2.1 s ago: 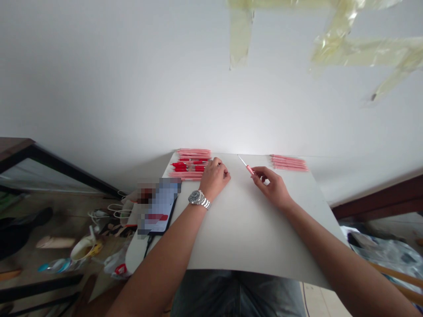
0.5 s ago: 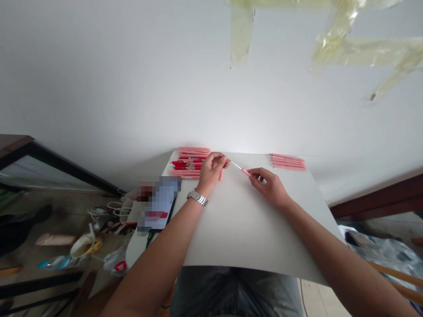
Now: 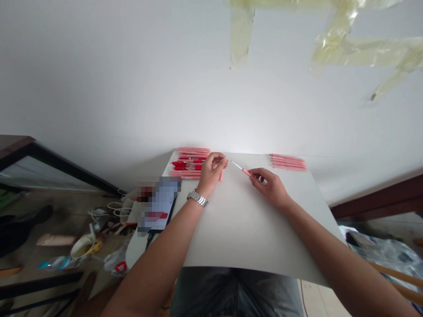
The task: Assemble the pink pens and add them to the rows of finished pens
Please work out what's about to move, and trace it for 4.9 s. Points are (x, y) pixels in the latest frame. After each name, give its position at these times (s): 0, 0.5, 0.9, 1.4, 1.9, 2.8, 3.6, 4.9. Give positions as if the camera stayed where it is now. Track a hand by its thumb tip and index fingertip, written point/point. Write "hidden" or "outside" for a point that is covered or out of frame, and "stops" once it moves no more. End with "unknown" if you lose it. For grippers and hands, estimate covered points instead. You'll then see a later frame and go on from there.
pink pen barrel: (221, 176) (221, 176) (221, 176) hidden hidden hidden (220, 158) (224, 158)
left hand: (227, 159)/(224, 159) (228, 159)/(227, 159) (229, 160)/(228, 159) (235, 164)/(232, 162) (233, 164)/(231, 163) (224, 172)/(226, 169) (220, 154)/(218, 155) (223, 156)/(222, 154)

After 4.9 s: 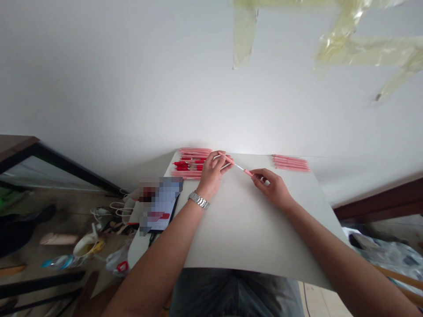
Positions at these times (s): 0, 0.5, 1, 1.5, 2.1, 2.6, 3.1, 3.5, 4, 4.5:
pink pen barrel: (226, 158) (230, 159) (237, 164) stops
left hand: (225, 156)/(224, 155) (229, 158)/(229, 158) (236, 163)/(235, 162) (236, 163)/(235, 163) (237, 164)/(238, 165) (235, 162)/(235, 162) stops

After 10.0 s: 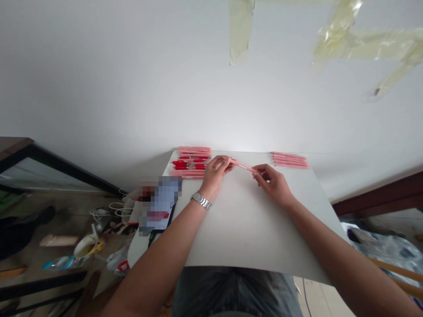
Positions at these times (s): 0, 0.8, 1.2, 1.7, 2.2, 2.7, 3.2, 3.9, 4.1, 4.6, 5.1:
pink pen top section with white refill: (254, 171) (260, 168) (261, 165) (261, 170) (258, 170) (255, 171) (256, 170) (258, 168) (259, 168) (262, 166) (263, 169)
pink pen barrel: (236, 163) (241, 166) (242, 166) (247, 182) (248, 191) (248, 192) (249, 190) (248, 189) (249, 188) (247, 175) (245, 170)
left hand: (231, 159)/(231, 161) (238, 167)/(237, 164) (240, 167)/(238, 167) (249, 176)/(248, 176) (256, 185)/(252, 182) (255, 185)/(250, 182) (254, 184)/(250, 182) (253, 184)/(249, 181) (254, 183)/(249, 181) (249, 177)/(247, 175) (244, 172)/(242, 170)
right hand: (254, 174)/(253, 171) (261, 168)/(258, 166) (263, 166)/(262, 165) (267, 165)/(262, 160) (259, 170)/(259, 159) (255, 172)/(255, 163) (257, 171)/(258, 161) (259, 170)/(263, 161) stops

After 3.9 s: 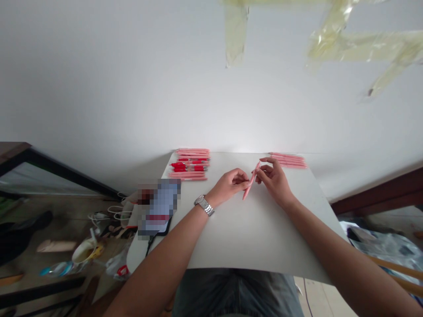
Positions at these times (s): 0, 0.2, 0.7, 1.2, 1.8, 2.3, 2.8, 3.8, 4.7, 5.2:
pink pen top section with white refill: (256, 169) (257, 168) (260, 167) (261, 169) (257, 172) (257, 179) (266, 156) (263, 158) (262, 173) (275, 166)
pink pen barrel: (247, 189) (248, 189) (246, 176) (244, 171) (241, 172) (240, 172) (254, 172) (245, 166) (246, 174) (259, 168)
left hand: (252, 184)/(248, 182) (253, 184)/(248, 182) (248, 178)/(246, 176) (242, 173)/(241, 171) (243, 173)/(241, 172) (243, 172)/(241, 171) (247, 176)/(244, 173) (240, 172)/(238, 170) (244, 177)/(243, 176) (240, 172)/(240, 173)
right hand: (257, 170)/(261, 162) (257, 170)/(262, 161) (259, 169)/(264, 163) (259, 169)/(261, 164) (255, 175)/(251, 172) (252, 179)/(250, 178) (256, 172)/(255, 170) (258, 169)/(257, 171) (257, 176)/(254, 173) (267, 168)/(263, 167)

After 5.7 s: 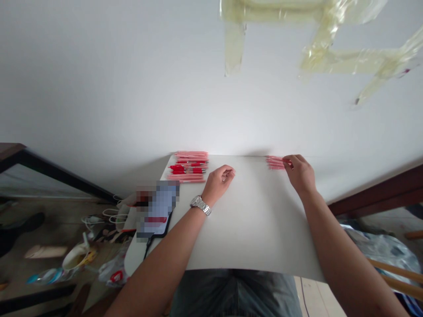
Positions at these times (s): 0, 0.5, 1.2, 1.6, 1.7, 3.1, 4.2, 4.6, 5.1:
left hand: (235, 173)/(235, 175) (235, 173)/(236, 174) (235, 172)/(235, 174) (233, 172)/(234, 174) (232, 171)/(233, 173) (206, 165)/(208, 159) (205, 166)/(208, 164) stops
right hand: (285, 163)/(282, 161) (284, 163)/(280, 161) (275, 163)/(275, 166) (256, 174)/(261, 179) stops

